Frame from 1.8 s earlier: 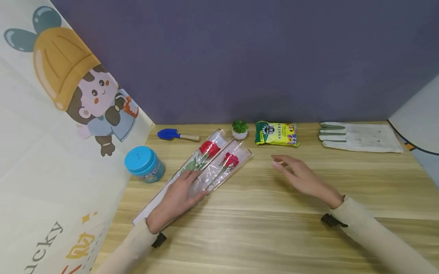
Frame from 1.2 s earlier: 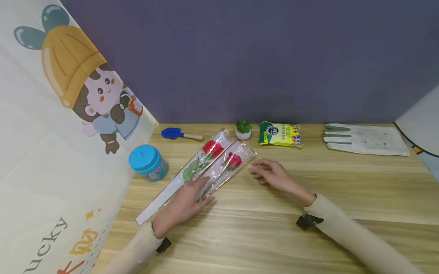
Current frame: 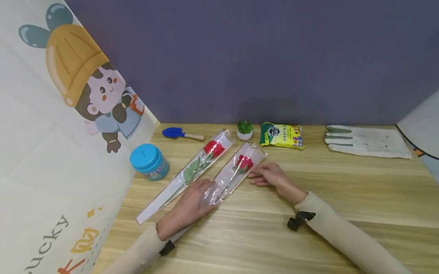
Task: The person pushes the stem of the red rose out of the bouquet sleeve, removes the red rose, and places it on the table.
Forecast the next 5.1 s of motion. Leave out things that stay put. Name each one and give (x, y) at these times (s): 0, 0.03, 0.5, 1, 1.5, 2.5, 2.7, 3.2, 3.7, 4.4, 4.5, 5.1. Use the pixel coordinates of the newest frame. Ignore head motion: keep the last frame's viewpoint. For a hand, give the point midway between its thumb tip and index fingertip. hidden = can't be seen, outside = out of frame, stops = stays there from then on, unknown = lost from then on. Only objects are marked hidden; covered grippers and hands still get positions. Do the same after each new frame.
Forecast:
red rose with bare stem: (227, 184) (227, 184) (229, 183) (229, 183) (238, 176) (255, 171) (261, 167) (276, 157) (280, 157) (279, 156) stops
clear and pink bouquet sleeve: (219, 188) (220, 188) (222, 187) (222, 186) (229, 181) (248, 175) (254, 170) (271, 156) stops
left hand: (218, 195) (218, 196) (218, 196) (218, 193) (229, 187) (242, 182) (245, 186) (248, 193) (251, 198) stops
right hand: (254, 172) (254, 172) (249, 176) (248, 176) (251, 170) (267, 154) (271, 150) (288, 138) (291, 137) (287, 140) (286, 140) (283, 143)

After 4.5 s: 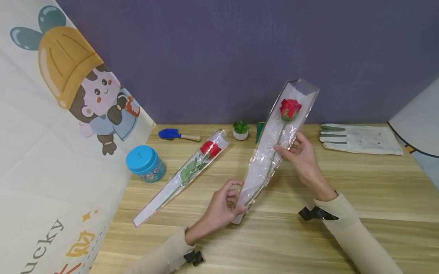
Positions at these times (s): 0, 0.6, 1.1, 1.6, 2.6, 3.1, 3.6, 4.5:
red rose with bare stem: (274, 155) (273, 153) (272, 150) (273, 150) (282, 145) (291, 139) (291, 138) (291, 142)
clear and pink bouquet sleeve: (268, 155) (267, 154) (265, 153) (266, 153) (275, 151) (282, 148) (281, 148) (280, 155)
left hand: (248, 199) (249, 199) (251, 195) (254, 194) (262, 201) (259, 204) (261, 186) (263, 193)
right hand: (281, 140) (279, 142) (274, 144) (274, 144) (283, 140) (292, 136) (290, 137) (296, 132)

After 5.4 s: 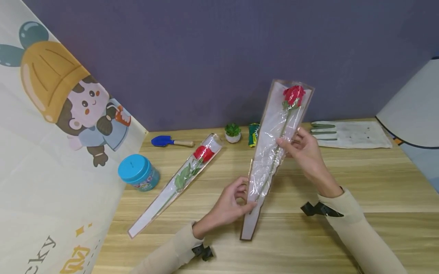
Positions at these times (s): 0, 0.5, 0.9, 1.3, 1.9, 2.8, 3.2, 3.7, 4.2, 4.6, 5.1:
red rose with bare stem: (279, 144) (278, 144) (275, 143) (273, 144) (266, 142) (266, 141) (274, 136) (283, 130) (279, 134) (278, 134) (279, 137)
clear and pink bouquet sleeve: (270, 156) (267, 156) (265, 156) (263, 157) (261, 157) (261, 157) (266, 154) (274, 152) (269, 155) (268, 156) (270, 161)
left hand: (258, 198) (258, 196) (258, 196) (259, 196) (258, 191) (258, 191) (260, 193) (261, 196) (260, 180) (262, 182) (265, 188)
right hand: (283, 135) (281, 136) (278, 138) (276, 139) (271, 143) (271, 146) (276, 143) (285, 137) (280, 140) (279, 139) (284, 136)

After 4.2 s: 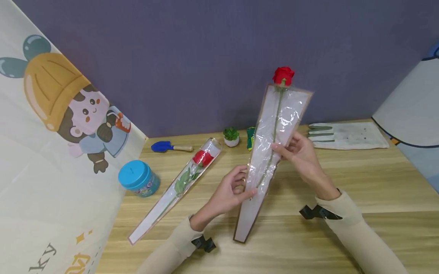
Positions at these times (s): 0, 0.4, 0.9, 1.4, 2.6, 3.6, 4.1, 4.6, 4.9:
red rose with bare stem: (275, 136) (274, 136) (276, 140) (278, 140) (274, 140) (271, 133) (281, 123) (272, 128) (269, 131)
clear and pink bouquet sleeve: (266, 158) (265, 158) (268, 163) (268, 164) (263, 165) (262, 164) (266, 160) (261, 167) (260, 170)
left hand: (258, 182) (260, 184) (263, 190) (262, 190) (258, 185) (258, 183) (261, 187) (255, 178) (255, 180)
right hand: (276, 142) (275, 141) (280, 138) (281, 140) (276, 144) (270, 149) (280, 142) (272, 150) (270, 151)

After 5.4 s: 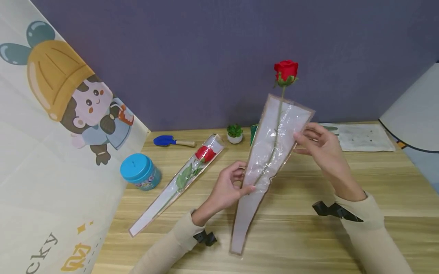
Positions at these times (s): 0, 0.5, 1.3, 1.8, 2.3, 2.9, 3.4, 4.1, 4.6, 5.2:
red rose with bare stem: (278, 132) (299, 142) (313, 148) (329, 134) (356, 158) (381, 181) (380, 201) (368, 211) (369, 211) (365, 208)
clear and pink bouquet sleeve: (263, 167) (271, 178) (268, 191) (249, 199) (234, 204) (228, 203) (225, 202) stops
left hand: (257, 180) (263, 189) (263, 197) (245, 203) (230, 208) (227, 203) (224, 198) (221, 198) (220, 198) (207, 189)
right hand: (299, 132) (334, 116) (334, 119) (358, 111) unknown

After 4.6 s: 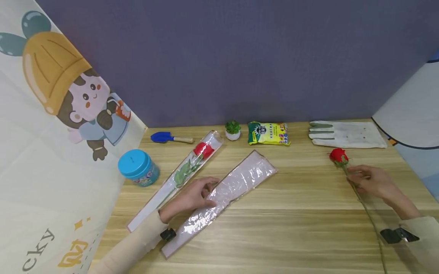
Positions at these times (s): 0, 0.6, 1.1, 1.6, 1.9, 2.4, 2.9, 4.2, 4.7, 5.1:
leafy red rose wrapped in sleeve: (179, 178) (179, 178) (181, 177) (180, 177) (180, 177) (181, 177) (185, 174) (224, 161) (244, 156) (256, 153)
left hand: (219, 194) (206, 185) (182, 174) (176, 175) (176, 177) (177, 179) (181, 177) (222, 165) (233, 176) (244, 181)
right hand: (355, 174) (329, 162) (269, 160) (225, 162) (214, 163) (208, 163) (207, 162) (240, 143) (259, 134) (270, 129)

